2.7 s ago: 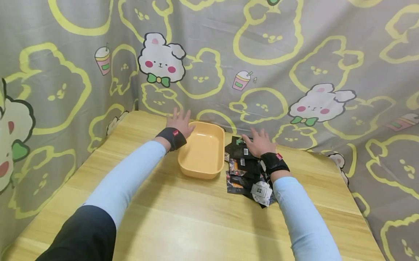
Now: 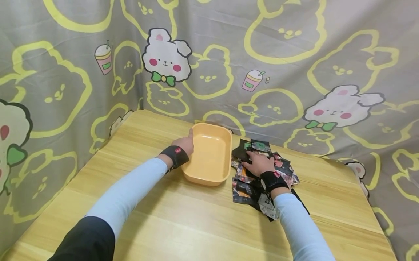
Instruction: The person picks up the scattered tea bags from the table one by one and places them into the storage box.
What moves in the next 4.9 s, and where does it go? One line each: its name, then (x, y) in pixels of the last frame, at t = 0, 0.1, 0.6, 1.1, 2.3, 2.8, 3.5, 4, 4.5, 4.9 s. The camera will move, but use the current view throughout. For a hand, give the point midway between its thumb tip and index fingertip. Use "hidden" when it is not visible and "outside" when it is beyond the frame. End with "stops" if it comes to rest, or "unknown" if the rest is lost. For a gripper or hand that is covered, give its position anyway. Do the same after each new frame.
black tea bag with barcode: (241, 154) (241, 154) (246, 142) (211, 138) (202, 147) stops
green-label tea bag: (260, 146) (260, 146) (260, 146) (260, 146) (260, 146) (257, 147) (254, 148) (251, 140) (224, 132) (206, 134)
right hand: (250, 157) (250, 157) (254, 145) (227, 138) (270, 137) (262, 147) (259, 149) (261, 146) (232, 134) (213, 138)

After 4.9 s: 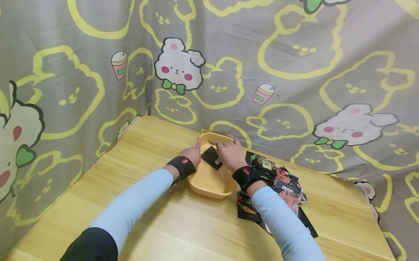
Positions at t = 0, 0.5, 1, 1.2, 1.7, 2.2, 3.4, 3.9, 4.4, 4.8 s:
green-label tea bag: (214, 144) (210, 157) (210, 157) (210, 157) (210, 157) (210, 157) hidden hidden hidden hidden
beige-label tea bag: (265, 164) (265, 164) (265, 164) (265, 164) (264, 163) (261, 157) (211, 157) stops
right hand: (222, 148) (230, 151) (270, 152) (275, 157) (266, 164) (271, 160) (219, 156) (251, 155) (269, 171) (268, 172)

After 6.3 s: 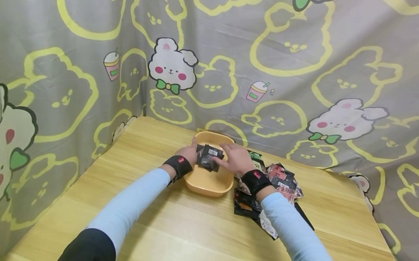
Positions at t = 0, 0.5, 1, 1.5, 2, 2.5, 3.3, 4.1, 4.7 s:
yellow-label tea bag: (255, 168) (255, 168) (256, 168) (256, 164) (249, 149) (212, 149) (206, 154) stops
black tea bag with barcode: (256, 182) (256, 182) (256, 182) (256, 182) (256, 182) (256, 181) (256, 180) (253, 170) (246, 156)
right hand: (221, 152) (261, 162) (261, 169) (262, 167) (256, 151) (221, 149) (261, 173) (264, 181) (254, 161)

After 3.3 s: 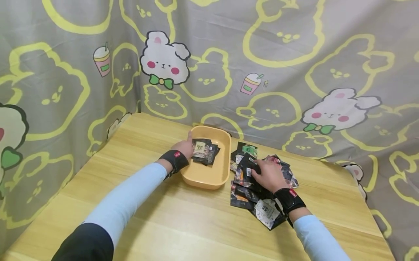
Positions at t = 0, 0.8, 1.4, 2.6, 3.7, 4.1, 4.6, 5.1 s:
black tea bag with barcode: (251, 173) (249, 164) (241, 149) (207, 172) stops
orange-label tea bag: (241, 175) (241, 175) (241, 175) (241, 175) (245, 176) (249, 172) (238, 156) (218, 146)
right hand: (256, 166) (259, 174) (249, 154) (239, 158) (252, 178) (256, 176) (245, 160) (226, 149)

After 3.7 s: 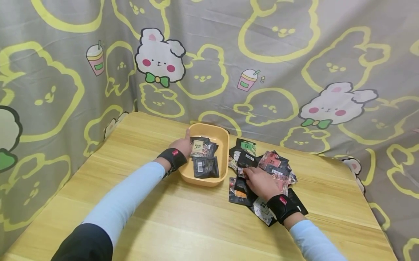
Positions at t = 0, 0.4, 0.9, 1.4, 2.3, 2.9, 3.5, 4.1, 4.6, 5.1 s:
orange-label tea bag: (244, 173) (246, 169) (236, 153) (215, 143) (202, 157) (202, 157) (202, 157) (202, 157) (202, 157) hidden
black tea bag with barcode: (248, 159) (248, 159) hidden hidden hidden (249, 160) (246, 154) (233, 143) (205, 143) (203, 156)
right hand: (250, 174) (254, 172) (243, 157) (224, 146) (236, 153) (251, 161) (252, 158) (241, 145) (214, 141) (232, 153)

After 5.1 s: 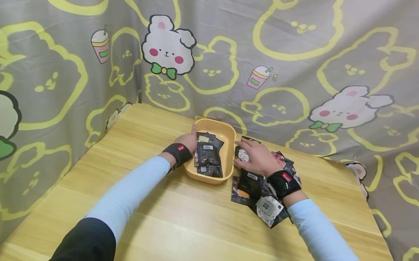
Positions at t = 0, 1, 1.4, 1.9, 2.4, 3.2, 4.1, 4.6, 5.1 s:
red-label tea bag: (287, 184) (287, 184) (282, 187) (281, 180) (279, 167) (223, 140) (213, 156) stops
right hand: (239, 152) (285, 186) (283, 190) (285, 186) (287, 172) (234, 143) (264, 157) (279, 163) (273, 162)

